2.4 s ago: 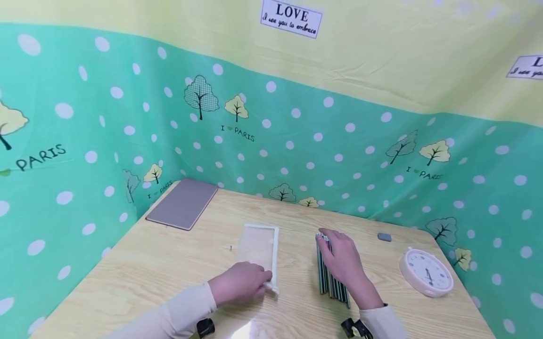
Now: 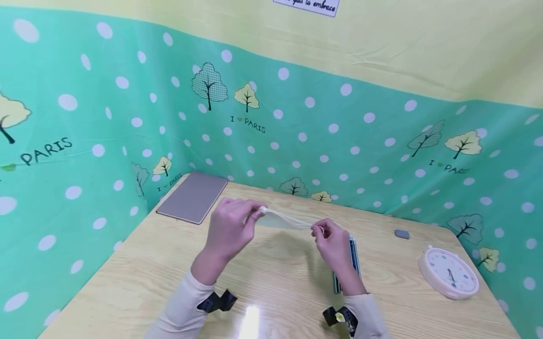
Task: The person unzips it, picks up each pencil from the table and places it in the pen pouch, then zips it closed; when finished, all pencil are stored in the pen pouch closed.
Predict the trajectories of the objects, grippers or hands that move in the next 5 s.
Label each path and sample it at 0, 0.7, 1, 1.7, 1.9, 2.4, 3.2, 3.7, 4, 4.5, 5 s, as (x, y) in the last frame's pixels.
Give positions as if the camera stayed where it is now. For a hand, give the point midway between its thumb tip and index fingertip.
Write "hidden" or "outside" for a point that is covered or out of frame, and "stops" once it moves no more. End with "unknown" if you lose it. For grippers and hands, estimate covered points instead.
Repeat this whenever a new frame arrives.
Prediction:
translucent white zip pen pouch: (284, 220) (291, 214) (295, 248) (290, 252) (290, 248) (276, 236) (269, 248) (269, 249) (270, 249) stops
light blue pencil: hidden hidden hidden hidden hidden (361, 268) (359, 271) (360, 237) (326, 216) (288, 227) (284, 229)
left hand: (260, 210) (253, 211) (273, 228) (278, 252) (274, 247) (269, 231) (262, 236) (261, 237) (264, 237) stops
right hand: (312, 229) (335, 216) (336, 215) (325, 218) (326, 216) (356, 241) (358, 253) (373, 215) (348, 197) (302, 205) (284, 217)

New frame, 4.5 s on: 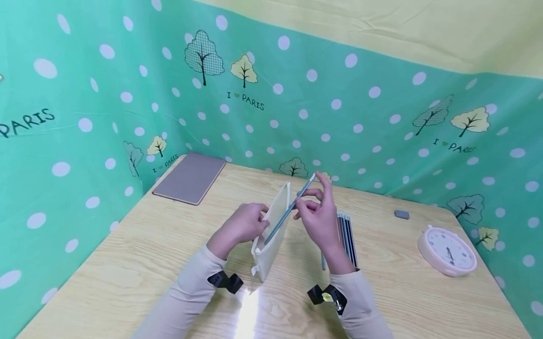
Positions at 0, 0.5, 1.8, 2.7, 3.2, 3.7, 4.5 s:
light blue pencil: (289, 209) (285, 212) (282, 220) stops
dark blue striped pencil: hidden hidden hidden (354, 247) (356, 250) (366, 243) (400, 187)
right hand: (303, 186) (285, 200) (288, 201) (352, 227) (352, 231) (365, 220) (417, 175)

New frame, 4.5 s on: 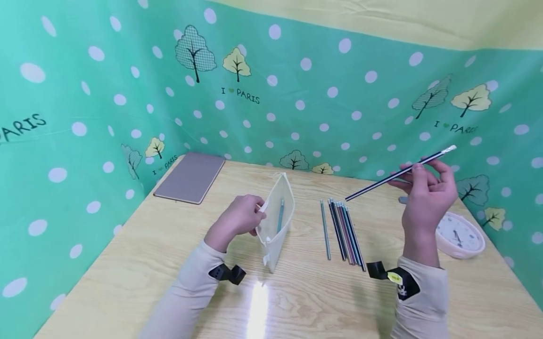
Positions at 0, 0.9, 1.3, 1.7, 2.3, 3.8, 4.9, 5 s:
dark blue striped pencil: (400, 173) (343, 180) (317, 190) (304, 198) (294, 206) (279, 222) stops
right hand: (418, 159) (357, 167) (325, 179) (304, 191) (293, 198) (285, 211) (353, 227) (352, 227)

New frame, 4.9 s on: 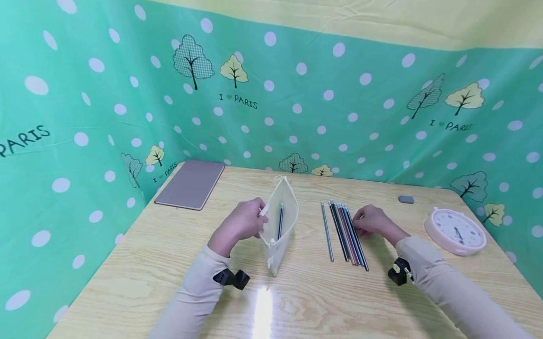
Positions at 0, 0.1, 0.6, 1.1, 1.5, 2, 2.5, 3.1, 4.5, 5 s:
dark blue striped pencil: (357, 238) (357, 238) (356, 225) (335, 192) (306, 196) (293, 205) (291, 208) (288, 213) (285, 222) (285, 223)
right hand: (353, 227) (353, 228) (353, 208) (341, 179) (315, 186) (293, 200) (289, 204) (286, 211) (321, 197) (348, 221)

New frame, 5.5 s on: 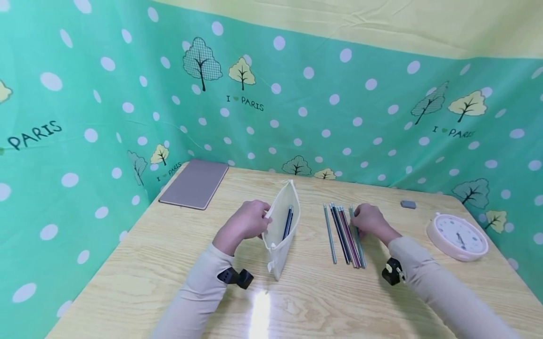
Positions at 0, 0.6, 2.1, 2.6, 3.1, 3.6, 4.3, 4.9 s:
light blue pencil: (358, 237) (338, 187) (296, 206) (295, 209) (293, 212) (293, 216) (288, 223) (288, 226)
right hand: (353, 220) (350, 171) (298, 194) (295, 198) (293, 203) (291, 206) (298, 203) (342, 216)

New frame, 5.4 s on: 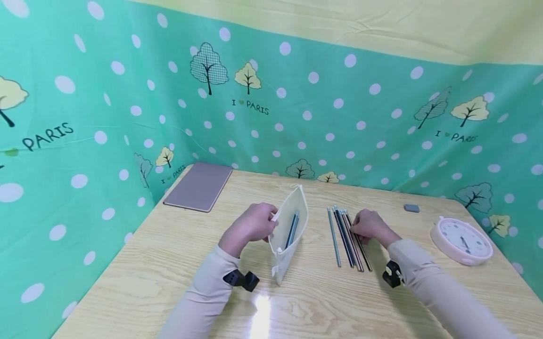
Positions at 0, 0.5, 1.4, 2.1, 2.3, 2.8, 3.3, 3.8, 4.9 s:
black patterned pencil: (360, 242) (359, 219) (348, 194) (332, 194) (327, 195) (309, 207) (302, 210) (301, 211) (296, 227)
right hand: (353, 233) (355, 205) (356, 183) (340, 187) (334, 189) (314, 199) (306, 203) (301, 208) (312, 206)

